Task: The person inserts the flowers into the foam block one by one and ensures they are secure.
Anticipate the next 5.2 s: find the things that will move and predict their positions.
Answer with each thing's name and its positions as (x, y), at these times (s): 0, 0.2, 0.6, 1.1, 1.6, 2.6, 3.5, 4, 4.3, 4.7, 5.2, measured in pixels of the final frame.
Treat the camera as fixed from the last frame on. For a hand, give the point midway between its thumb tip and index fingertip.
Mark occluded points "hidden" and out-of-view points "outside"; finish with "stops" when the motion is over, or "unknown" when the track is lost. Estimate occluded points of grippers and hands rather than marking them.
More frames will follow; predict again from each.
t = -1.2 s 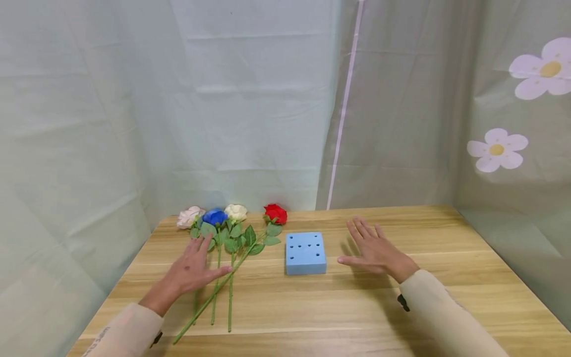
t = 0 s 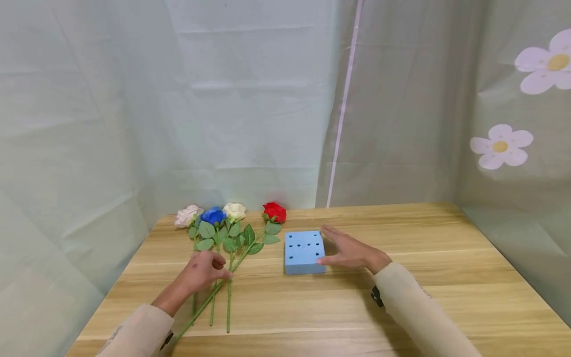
red rose: (252, 244) (252, 244) (252, 244) (252, 243) (252, 242) (259, 216) (277, 198) (286, 187) (290, 180) (298, 171) (302, 163)
left hand: (219, 272) (220, 271) (224, 275) (224, 274) (224, 276) (236, 252) (259, 236) (267, 227) (272, 220) (281, 214) (288, 205)

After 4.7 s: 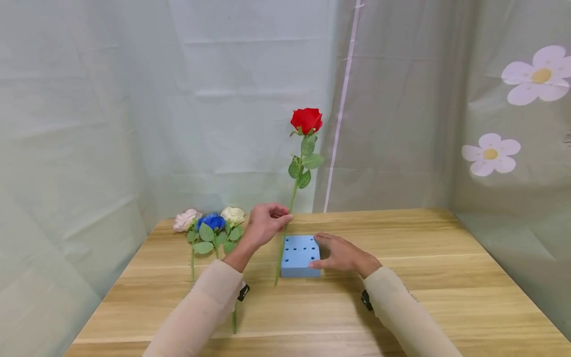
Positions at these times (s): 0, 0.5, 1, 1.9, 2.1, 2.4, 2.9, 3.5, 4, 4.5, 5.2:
red rose: (299, 174) (303, 166) (307, 156) (315, 153) (317, 154) (319, 160) (314, 167) (317, 168) (323, 170) (322, 169) (333, 165)
left hand: (282, 216) (289, 207) (295, 196) (306, 192) (307, 193) (309, 197) (306, 204) (308, 207) (311, 208) (312, 208) (292, 224)

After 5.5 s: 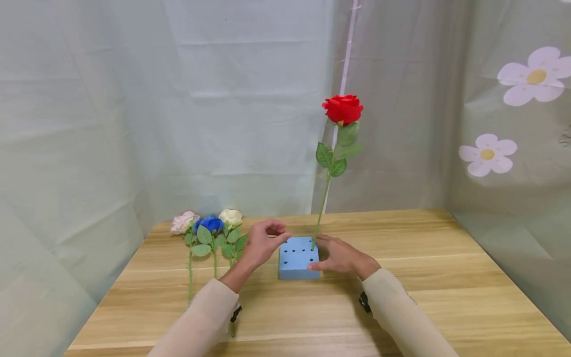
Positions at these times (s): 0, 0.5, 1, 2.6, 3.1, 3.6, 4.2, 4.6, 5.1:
cream white rose: (231, 255) (231, 255) (231, 255) (231, 255) (228, 252) (232, 253) (238, 240) (242, 230) (249, 212)
left hand: (279, 232) (264, 240) (252, 248) (222, 268) (221, 271) (223, 269) (232, 256) (236, 248) (242, 233)

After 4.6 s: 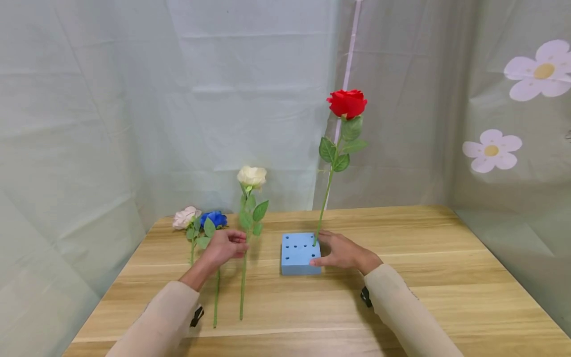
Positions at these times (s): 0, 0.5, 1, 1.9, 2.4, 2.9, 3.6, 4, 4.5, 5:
cream white rose: (248, 228) (254, 210) (260, 197) (279, 184) (286, 179) (292, 176) (297, 172) (300, 172) (303, 174) (303, 176)
left hand: (238, 244) (245, 229) (253, 216) (271, 201) (278, 198) (284, 196) (290, 192) (293, 191) stops

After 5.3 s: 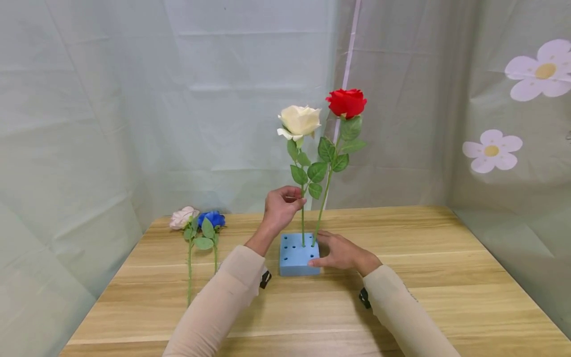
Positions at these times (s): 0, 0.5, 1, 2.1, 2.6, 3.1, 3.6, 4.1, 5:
left hand: (295, 197) (297, 201) (298, 208) (298, 208) (298, 209) (299, 212) (297, 210) (282, 212) (263, 220)

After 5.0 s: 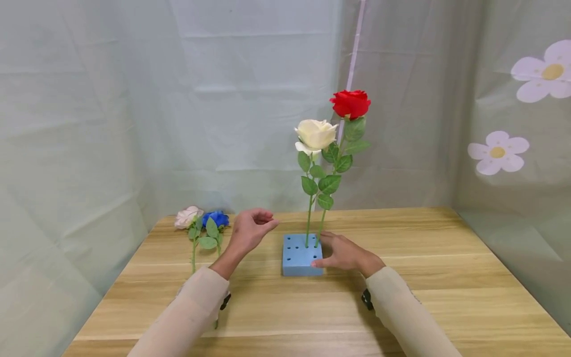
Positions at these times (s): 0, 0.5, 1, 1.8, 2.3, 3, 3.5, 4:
left hand: (267, 221) (261, 227) (248, 236) (226, 247) (209, 252) (186, 257) (184, 264) (182, 264)

